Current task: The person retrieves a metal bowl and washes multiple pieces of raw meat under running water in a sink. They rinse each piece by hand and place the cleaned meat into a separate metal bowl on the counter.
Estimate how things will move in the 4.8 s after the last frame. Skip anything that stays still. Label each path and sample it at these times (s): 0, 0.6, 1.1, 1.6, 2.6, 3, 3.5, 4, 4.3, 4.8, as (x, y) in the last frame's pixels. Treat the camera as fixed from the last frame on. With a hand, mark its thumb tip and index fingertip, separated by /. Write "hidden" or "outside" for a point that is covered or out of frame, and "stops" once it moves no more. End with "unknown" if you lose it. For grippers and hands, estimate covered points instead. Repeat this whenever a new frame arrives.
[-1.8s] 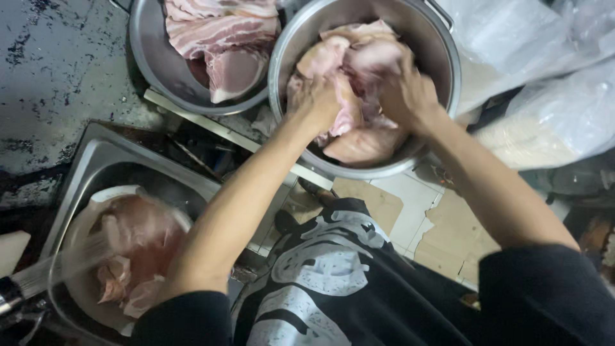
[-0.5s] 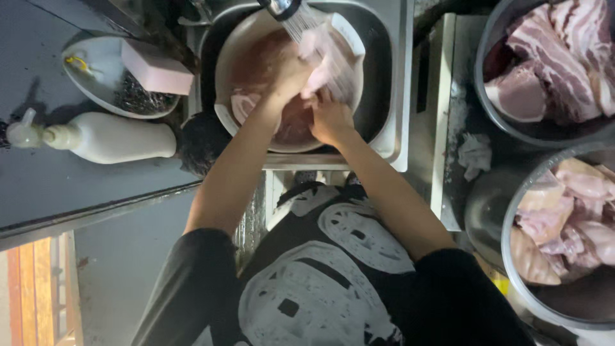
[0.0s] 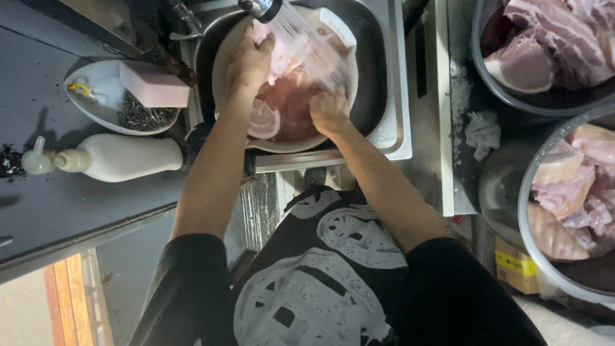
pink pork piece: (279, 50) (298, 33) (254, 86) (209, 91) (583, 161) (575, 150) (599, 143) stops
pork slab with tan skin: hidden (300, 91) (276, 89) (226, 112) outside outside (599, 208) (609, 206) stops
large fatty pork piece: hidden hidden hidden hidden hidden hidden (320, 61) (313, 51) (327, 60) (337, 60)
left hand: (272, 37)/(255, 27) (294, 31)/(285, 9) (256, 69)/(263, 58) (220, 83)/(218, 69) (556, 176)/(594, 173) (562, 159)/(562, 156) (346, 74)/(349, 66) (318, 68)/(298, 36) (324, 65)/(321, 50) (274, 48)/(262, 38)
right hand: (314, 106)/(313, 106) (321, 61)/(322, 57) (256, 108)/(248, 97) (228, 131)/(223, 115) (545, 224)/(585, 192) (569, 225)/(596, 194) (593, 215)/(604, 200) (405, 103)/(398, 77) (327, 59)/(324, 51) (327, 54)/(339, 28)

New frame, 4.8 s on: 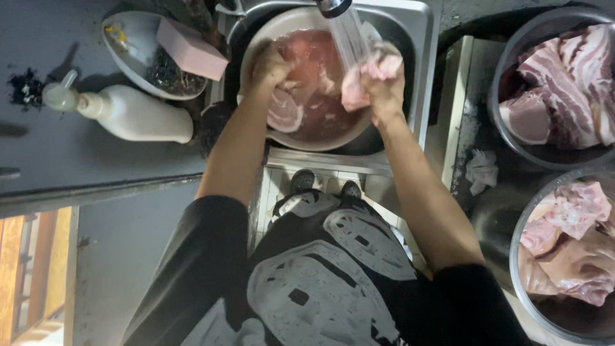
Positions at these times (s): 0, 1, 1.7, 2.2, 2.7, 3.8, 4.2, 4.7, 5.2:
large fatty pork piece: (370, 77) (345, 75) (372, 34) (604, 179) hidden (585, 262) (585, 262) hidden hidden
pale pork chunk: hidden hidden (340, 80) (338, 82) (334, 71) (355, 81) (377, 63) outside (603, 255)
round pork chop: (283, 111) (283, 111) (283, 111) (283, 111) (283, 111) (304, 57) (363, 55) outside (530, 229)
left hand: (307, 50)/(296, 38) (362, 54)/(361, 22) (374, 84)/(359, 55) (352, 96)/(351, 72) (336, 58)/(345, 52) (322, 76)/(319, 49) (364, 64)/(376, 31) (577, 227)/outside (502, 248)/(556, 247)
right hand: (360, 69)/(376, 48) (337, 102)/(335, 75) (362, 37)/(381, 17) (598, 210)/outside unknown

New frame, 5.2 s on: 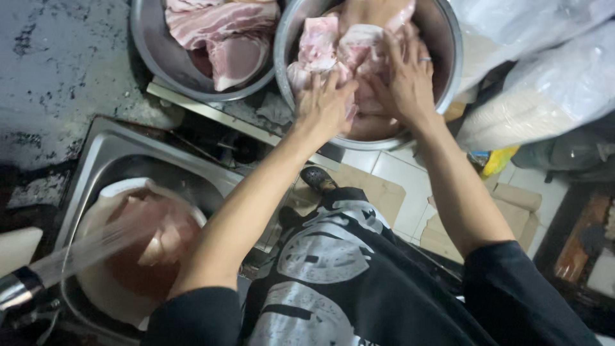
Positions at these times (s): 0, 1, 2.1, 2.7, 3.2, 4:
round pork chop: (332, 96) (318, 92) stops
small pork pieces with skin: (163, 240) (166, 234) (188, 225) (144, 248) (125, 240) (114, 218)
left hand: (346, 123)/(353, 80) (186, 223)/(140, 228) (199, 223)/(188, 213) (150, 230)/(132, 222) (118, 198)/(94, 200) (74, 274)/(47, 290)
right hand: (375, 75)/(390, 38) (395, 67)/(397, 53) (400, 58)/(390, 47) (162, 233)/(151, 224) (133, 222)/(117, 231) (126, 218)/(128, 215)

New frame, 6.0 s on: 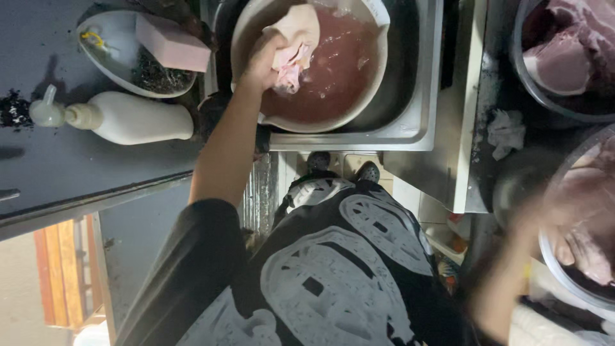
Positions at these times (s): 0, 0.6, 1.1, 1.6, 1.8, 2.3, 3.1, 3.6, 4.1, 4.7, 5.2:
beige plastic basin: (309, 58) (309, 58) (309, 58) (309, 54) (316, 57) (355, 60) (350, 59) (373, 48) (442, 25) (484, 21) (343, 42)
pork piece with cream skin: (293, 43) (297, 48) (535, 90) (590, 117) (613, 128) outside stops
small meat scrap: hidden hidden hidden hidden hidden hidden hidden hidden (356, 65) (357, 51) (302, 58)
left hand: (285, 38)/(287, 34) (295, 56)/(292, 42) (404, 61)/(412, 53) (261, 54)/(248, 33) (260, 43)/(233, 22) (309, 46)/(297, 17) (357, 78)/(358, 63) (386, 105)/(394, 102) (364, 47)/(371, 49) (340, 39)/(357, 34) (310, 59)/(311, 53)
right hand: (558, 181)/(588, 168) (311, 50)/(309, 43) (580, 114)/(595, 100) (579, 149)/(597, 128) (407, 95)/(400, 83) (397, 88)/(396, 89) (386, 83)/(395, 84) (434, 57)/(443, 65) (510, 51)/(525, 85) (545, 55)/(557, 74) (404, 90)/(407, 80)

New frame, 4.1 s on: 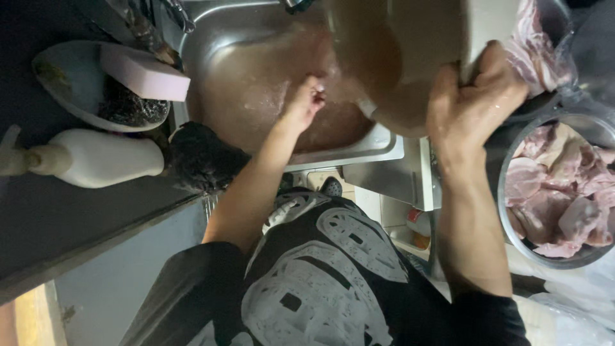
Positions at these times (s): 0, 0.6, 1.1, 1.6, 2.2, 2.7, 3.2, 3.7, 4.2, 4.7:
beige plastic basin: (418, 53) (449, 49) (310, 68) (292, 62) (292, 54) (319, 65) (292, 58) (300, 73) stops
small meat scrap: (319, 88) (321, 76) (270, 85) (246, 86) hidden hidden hidden hidden hidden hidden
left hand: (325, 73)/(331, 74) (305, 66)/(318, 61) (277, 85)/(278, 80) (257, 83)/(259, 76) (40, 295)/(34, 294) (94, 253)/(89, 253) outside (435, 226)/(441, 209) (569, 232)/(592, 197) (520, 184)/(557, 165)
right hand: (462, 72)/(479, 97) (486, 74)/(497, 87) (364, 108)/(366, 99) (345, 97)/(342, 85) (363, 90)/(367, 84) (370, 86)/(390, 75) (360, 98)/(356, 92) (584, 236)/(598, 226) (565, 260)/(566, 260) (561, 257)/(557, 257)

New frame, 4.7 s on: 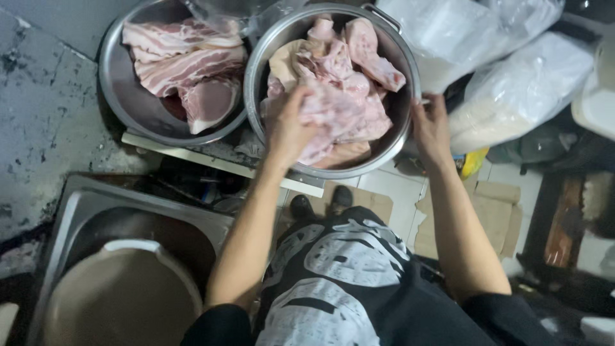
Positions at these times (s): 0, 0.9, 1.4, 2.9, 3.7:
thin white plastic bag: hidden hidden hidden (338, 115) (302, 202)
left hand: (322, 126)/(314, 91) (316, 78)/(293, 34) (305, 96)/(290, 78) (325, 124)/(320, 124) (186, 293)/(198, 286)
right hand: (417, 104)/(419, 102) outside outside (366, 116)/(336, 109) (347, 168)/(328, 160)

